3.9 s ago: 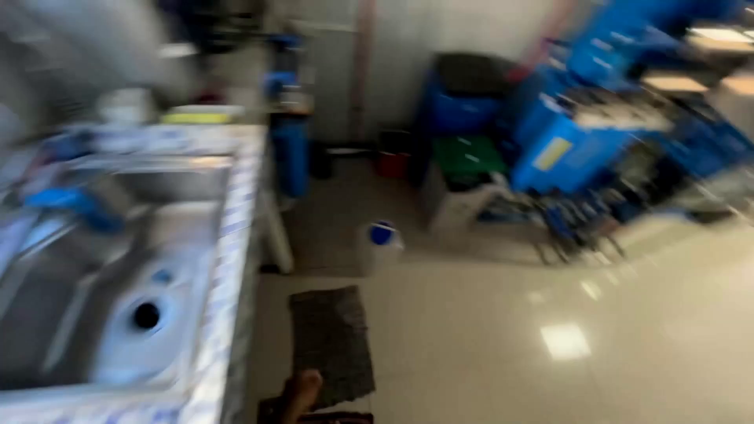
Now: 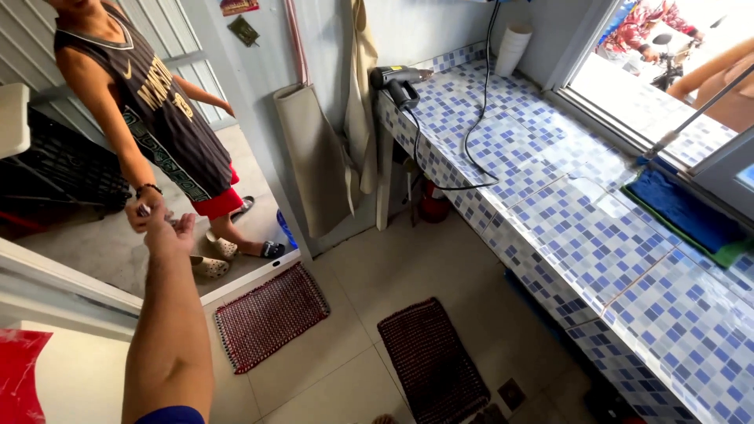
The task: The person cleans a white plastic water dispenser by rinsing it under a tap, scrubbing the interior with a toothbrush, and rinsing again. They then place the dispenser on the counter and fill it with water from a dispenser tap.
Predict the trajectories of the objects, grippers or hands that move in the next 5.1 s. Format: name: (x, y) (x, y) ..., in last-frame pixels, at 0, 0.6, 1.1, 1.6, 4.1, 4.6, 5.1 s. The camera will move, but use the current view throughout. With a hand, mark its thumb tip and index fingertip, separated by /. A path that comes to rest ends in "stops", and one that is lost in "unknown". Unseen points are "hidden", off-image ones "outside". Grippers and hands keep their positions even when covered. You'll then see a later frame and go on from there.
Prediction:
purple banknote: (144, 211) (309, 307) outside outside hidden hidden hidden
left hand: (157, 201)/(169, 214) (312, 303)/(307, 311) outside outside outside unknown

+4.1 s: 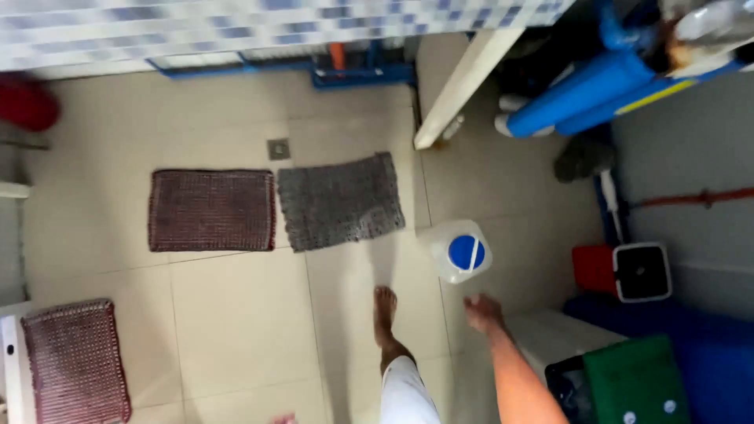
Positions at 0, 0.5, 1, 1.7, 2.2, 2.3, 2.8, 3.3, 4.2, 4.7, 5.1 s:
white plastic water jug: (457, 251) (510, 295) (743, 139) outside outside outside outside outside outside outside outside
blue jug cap: (465, 252) (506, 290) outside outside outside outside outside outside outside outside outside
right hand: (466, 290)/(474, 297) (509, 294)/(512, 304) outside outside outside outside outside outside outside outside outside

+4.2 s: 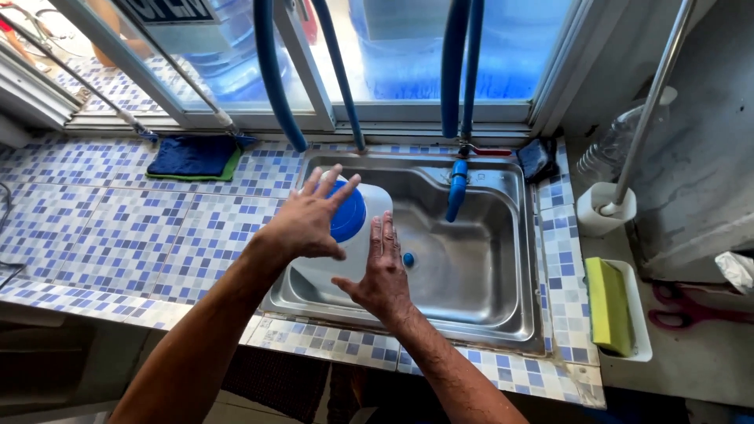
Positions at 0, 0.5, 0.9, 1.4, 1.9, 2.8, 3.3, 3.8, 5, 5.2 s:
blue jug cap: (342, 211) (327, 217) (333, 208) (377, 268) (423, 229) (462, 185) (444, 189) (437, 180) (451, 205) (436, 199)
left hand: (349, 250)/(345, 183) (359, 206)/(294, 225) (347, 236)/(345, 175) (345, 244)/(387, 225) (388, 204)/(421, 212) (458, 178)/(446, 180) (438, 172)/(444, 195) (434, 170)/(420, 170) (454, 179)/(452, 180) (436, 164)/(428, 170)
right hand: (333, 278)/(372, 216) (325, 289)/(370, 227) (332, 282)/(371, 220) (490, 175)/(487, 172) (505, 159)/(509, 146) (457, 189)/(465, 176) (440, 206)/(459, 176) (455, 177)/(467, 168) (461, 168)/(463, 189) (440, 184)/(448, 184)

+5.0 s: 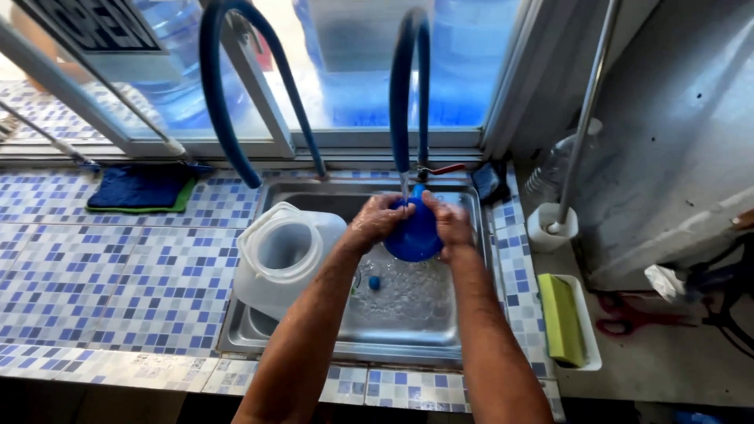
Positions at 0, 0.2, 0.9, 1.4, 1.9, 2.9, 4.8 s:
blue jug cap: (412, 230) (398, 224) (402, 233) (403, 213) (399, 233) (406, 212) (335, 219)
left hand: (414, 204)/(413, 205) (396, 190)/(389, 195) (411, 217)/(390, 208) (397, 192)/(401, 195) (392, 219)/(391, 223) (422, 208)/(390, 188) (318, 217)/(319, 206)
right hand: (420, 194)/(424, 214) (400, 211)/(409, 210) (412, 198)/(416, 225) (392, 240)/(385, 230) (412, 235)/(422, 219) (422, 192)/(430, 214) (655, 304)/(665, 313)

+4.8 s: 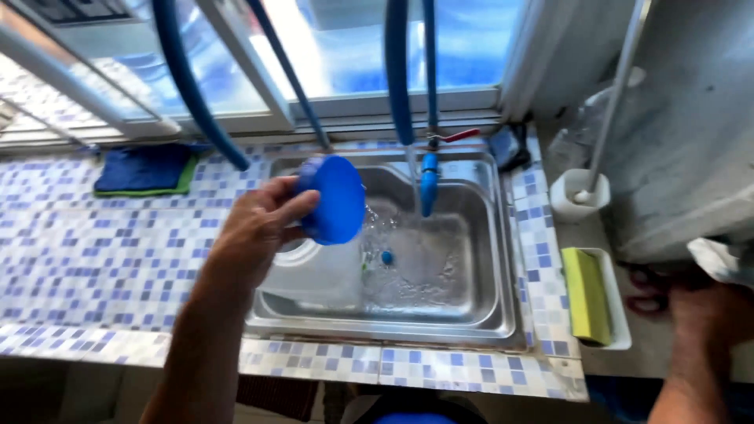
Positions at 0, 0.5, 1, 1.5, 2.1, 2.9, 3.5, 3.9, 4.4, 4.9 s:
white plastic water jug: (309, 265) (309, 265) (309, 265) (385, 228) (393, 229) (381, 224) (366, 234) (370, 227) (373, 223) (363, 232)
blue jug cap: (331, 200) (142, 259) (147, 282) stops
white and red toothbrush: hidden hidden hidden (541, 277) (405, 198) (375, 223) (331, 237) (375, 229) (369, 234) (390, 245)
left hand: (312, 198)/(316, 184) (162, 274)/(142, 259) (302, 284)/(262, 187) (379, 197)/(335, 153) (396, 168)/(354, 151) (368, 151)/(328, 152) (327, 144)/(310, 158) (361, 142)/(327, 153) (362, 192)/(332, 179) (348, 231)/(328, 197)

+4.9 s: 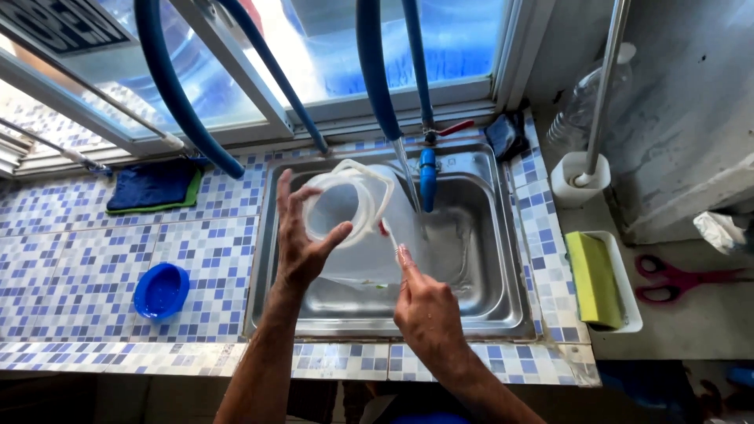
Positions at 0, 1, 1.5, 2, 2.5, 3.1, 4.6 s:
white plastic water jug: (359, 226) (345, 243) (349, 247) (348, 242) (347, 235) (351, 237) (362, 247)
white and red toothbrush: (391, 239) (368, 203) (356, 197) (346, 264) (340, 257) (348, 249) (694, 304)
left hand: (348, 229)/(327, 197) (330, 240)/(295, 188) (335, 254)/(280, 181) (327, 257)/(291, 185) (322, 247)/(289, 190) (336, 247)/(294, 194) (334, 242)/(290, 193)
right hand: (405, 279)/(399, 245) (378, 218)/(372, 204) (374, 207)/(360, 196) (366, 290)/(352, 267) (361, 296)/(352, 257) (363, 293)/(355, 251) (690, 331)/(715, 320)

